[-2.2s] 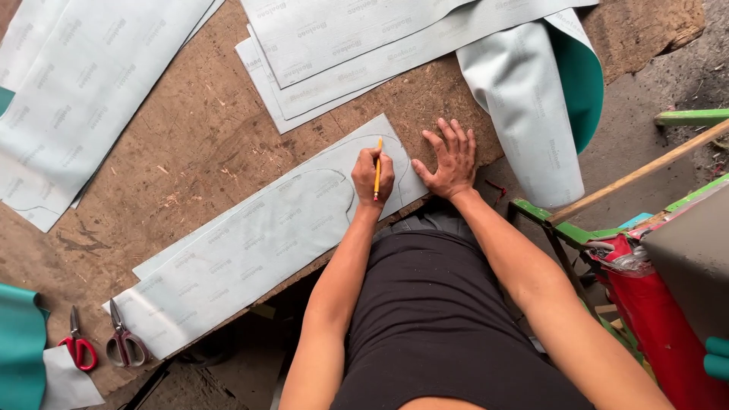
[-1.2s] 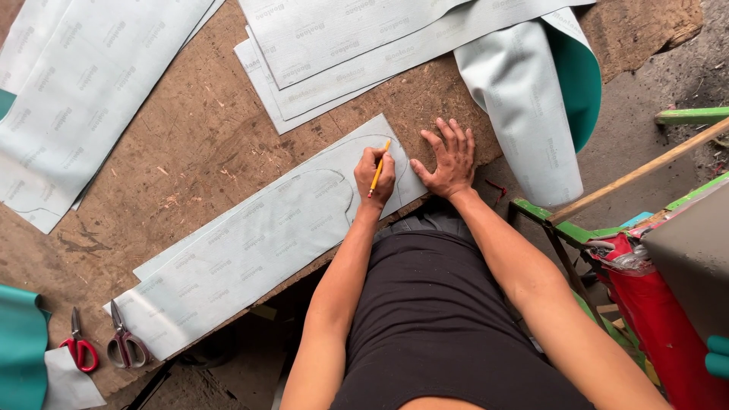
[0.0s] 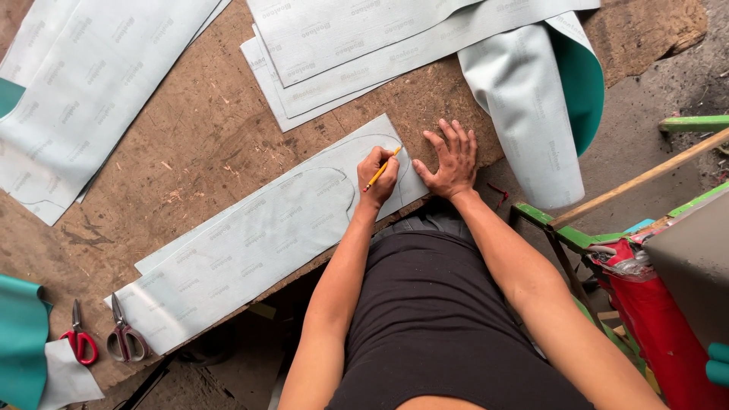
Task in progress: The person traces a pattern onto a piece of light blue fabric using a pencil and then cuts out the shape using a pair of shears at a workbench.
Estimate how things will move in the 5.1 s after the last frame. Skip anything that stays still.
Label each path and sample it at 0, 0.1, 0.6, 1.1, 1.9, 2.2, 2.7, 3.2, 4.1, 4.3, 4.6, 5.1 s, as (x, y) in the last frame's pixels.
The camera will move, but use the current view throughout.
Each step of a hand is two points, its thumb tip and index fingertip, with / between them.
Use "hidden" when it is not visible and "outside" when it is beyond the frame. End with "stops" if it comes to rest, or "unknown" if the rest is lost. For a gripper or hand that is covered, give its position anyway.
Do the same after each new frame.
yellow pencil: (382, 170) (382, 169) (382, 168) (386, 166) (373, 162) (299, 206) (218, 332) (230, 318) (218, 330) (218, 338) (234, 322) (231, 327)
light blue fabric strip with a pencil outline: (336, 161) (337, 160) (335, 160) (332, 160) (331, 157) (364, 174) (364, 174) (360, 172) (355, 64) (447, 27) (424, 44) (424, 44)
left hand: (390, 156)/(393, 157) (392, 159)/(394, 158) (394, 162)/(398, 159) (393, 157)/(394, 156) (387, 149)/(390, 148) (316, 174)/(312, 170) (260, 267)/(236, 273) (253, 275)/(239, 276) (234, 273)/(231, 271) (249, 276)/(242, 274) (271, 263)/(251, 266) (274, 261)/(247, 264)
right hand: (413, 163)/(425, 133) (412, 163)/(424, 133) (412, 162)/(424, 133) (411, 164)/(426, 133) (410, 162)/(424, 130) (410, 163)/(422, 133) (408, 169)/(419, 139) (380, 156)/(392, 141) outside outside (502, 77)/(547, 47) (503, 71)/(544, 53)

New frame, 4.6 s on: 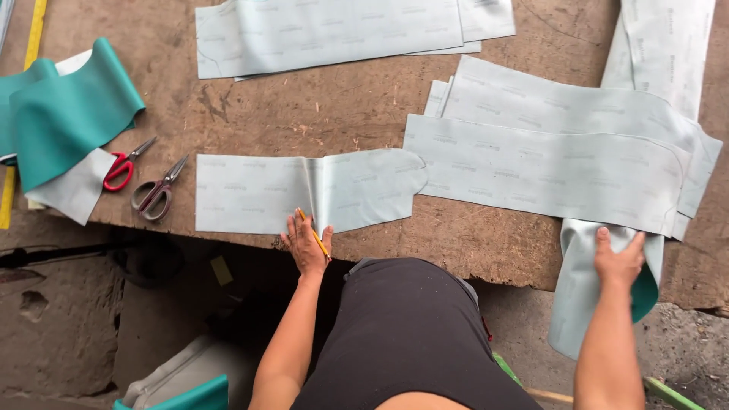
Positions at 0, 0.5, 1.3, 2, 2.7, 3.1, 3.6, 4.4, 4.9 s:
yellow pencil: (316, 236) (314, 231) (304, 203) (179, 174) (144, 184) stops
brown-handled shears: (161, 189) (161, 189) (161, 189) (161, 189) (158, 192) (162, 188) (202, 164) (264, 226) (381, 253)
light blue template piece with a rounded end: (311, 191) (312, 190) (339, 168) (334, 167) (333, 166) (346, 178) (349, 185) (268, 178) (268, 178)
light blue fabric strip with a pencil outline: (547, 173) (547, 173) (547, 173) (547, 173) (547, 173) (547, 173) (547, 173) (547, 173) (514, 173)
left hand: (330, 226)/(312, 216) (332, 226)/(309, 213) (329, 210)/(306, 185) (183, 176)/(165, 154) (159, 202)/(128, 191) (153, 198)/(138, 187) (202, 172)/(184, 165) (246, 224)/(259, 213) (406, 256)/(389, 239)
right hand: (603, 228)/(645, 233) (605, 225)/(642, 234) (421, 212)/(456, 202) (354, 194)/(387, 180) (317, 191)/(350, 170) (333, 201)/(367, 178) (337, 206)/(372, 182) (476, 211)/(482, 210) (683, 209)/(698, 214)

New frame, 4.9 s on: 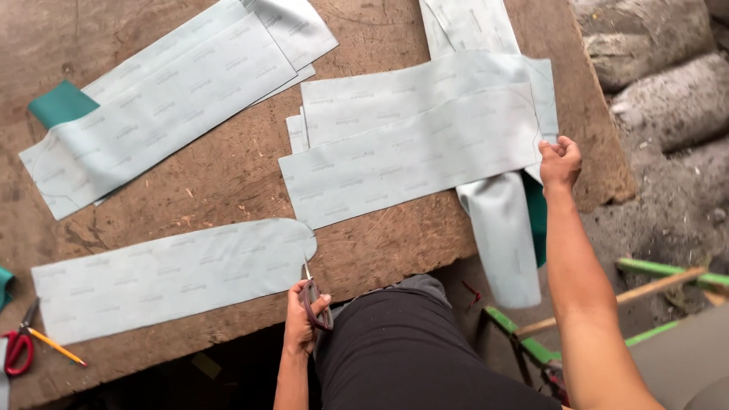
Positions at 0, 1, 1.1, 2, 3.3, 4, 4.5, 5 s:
brown-handled shears: (312, 298) (333, 256) (336, 255) outside (351, 364) outside (231, 405) (249, 262)
light blue fabric strip with a pencil outline: (412, 157) (378, 165) (371, 168) hidden (272, 248) (254, 272) (269, 249) (225, 118)
left hand: (328, 296)/(310, 285) (348, 253)/(330, 253) (347, 248)/(332, 249) outside (367, 348)/(371, 359) (301, 402)/(294, 390) (260, 402)/(255, 398) (271, 263)/(260, 263)
right hand: (544, 141)/(559, 139) (417, 177)/(433, 180) (407, 186)/(422, 187) unknown

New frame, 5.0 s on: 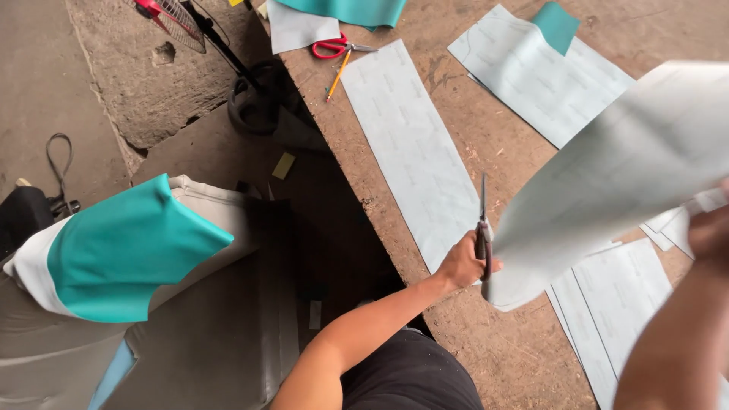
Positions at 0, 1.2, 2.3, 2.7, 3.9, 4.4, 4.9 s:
brown-handled shears: (483, 237) (411, 355) (443, 361) (437, 340) (428, 342) (435, 353) (437, 362)
light blue fabric strip with a pencil outline: (609, 177) (547, 228) (507, 274) (507, 268) (505, 268) (505, 279) (507, 284)
left hand: (502, 266)/(488, 249) (413, 387)/(410, 371) (428, 390)/(426, 374) (417, 352)/(417, 345) (408, 354)/(413, 342) (417, 374)/(421, 356) (418, 384)/(422, 366)

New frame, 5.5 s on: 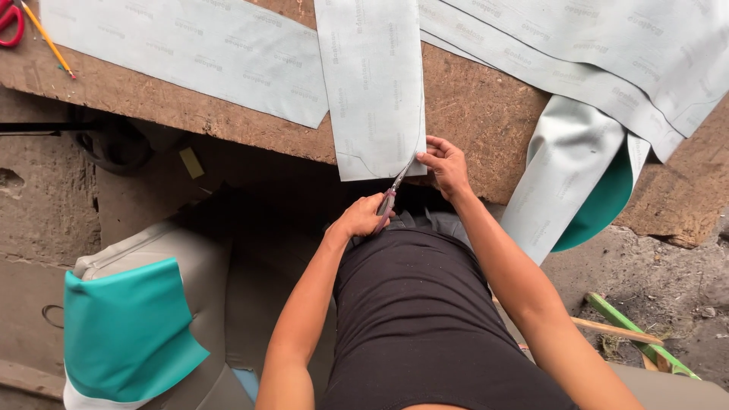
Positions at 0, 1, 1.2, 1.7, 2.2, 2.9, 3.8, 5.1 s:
brown-handled shears: (391, 197) (413, 196) (417, 197) (425, 190) (431, 187) (437, 171) (440, 151) (439, 134)
light blue fabric strip with a pencil outline: (371, 80) (380, 81) (380, 80) (381, 76) (383, 73) (385, 71) (387, 72) (386, 60)
left hand: (390, 224)/(388, 211) (419, 219)/(416, 209) (423, 215)/(419, 207) (435, 209)/(434, 198) (443, 204)/(442, 194) (453, 189)/(445, 184) (457, 179)/(448, 174) (455, 156)/(455, 149)
right hand: (415, 156)/(422, 138) (428, 152)/(432, 134) (429, 152)/(434, 133) (434, 143)/(438, 124) (436, 147)/(439, 117) (439, 149)/(441, 119) (442, 155)/(442, 126) (443, 166)/(442, 138)

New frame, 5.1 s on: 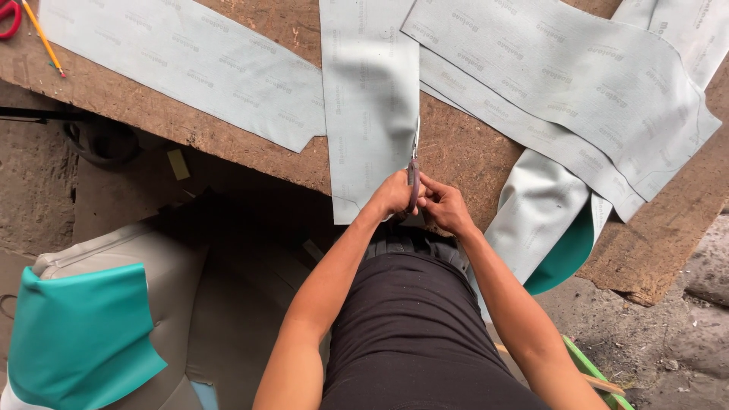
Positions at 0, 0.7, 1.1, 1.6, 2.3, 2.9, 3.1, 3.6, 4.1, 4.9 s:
brown-handled shears: (413, 173) (414, 165) (413, 159) (414, 150) (413, 142) (415, 136) (416, 135) (416, 131) (329, 195) (272, 181)
light blue fabric strip with a pencil outline: (370, 97) (370, 91) (370, 89) (370, 88) (371, 85) (370, 84) (370, 84) (372, 82) (368, 89) (359, 71)
thin light blue fabric offcut: hidden hidden (413, 217) (415, 215) (416, 215) (417, 216) (417, 217) (418, 217) (443, 204) hidden
left hand: (426, 196)/(428, 189) (428, 184)/(428, 194) (428, 179)/(428, 189) (422, 172)/(423, 179) (419, 166)/(421, 171) (421, 159)/(422, 162) (422, 158)/(422, 161) (423, 154)/(425, 157) (352, 206)/(331, 202) (297, 197)/(285, 191)
right hand: (416, 202)/(418, 176) (419, 203)/(417, 182) (421, 202)/(418, 180) (422, 203)/(420, 178) (422, 203)/(422, 178) (422, 206)/(420, 181) (422, 207)/(420, 182) (420, 211)/(418, 186) (439, 230)/(440, 223) (347, 208)/(354, 179)

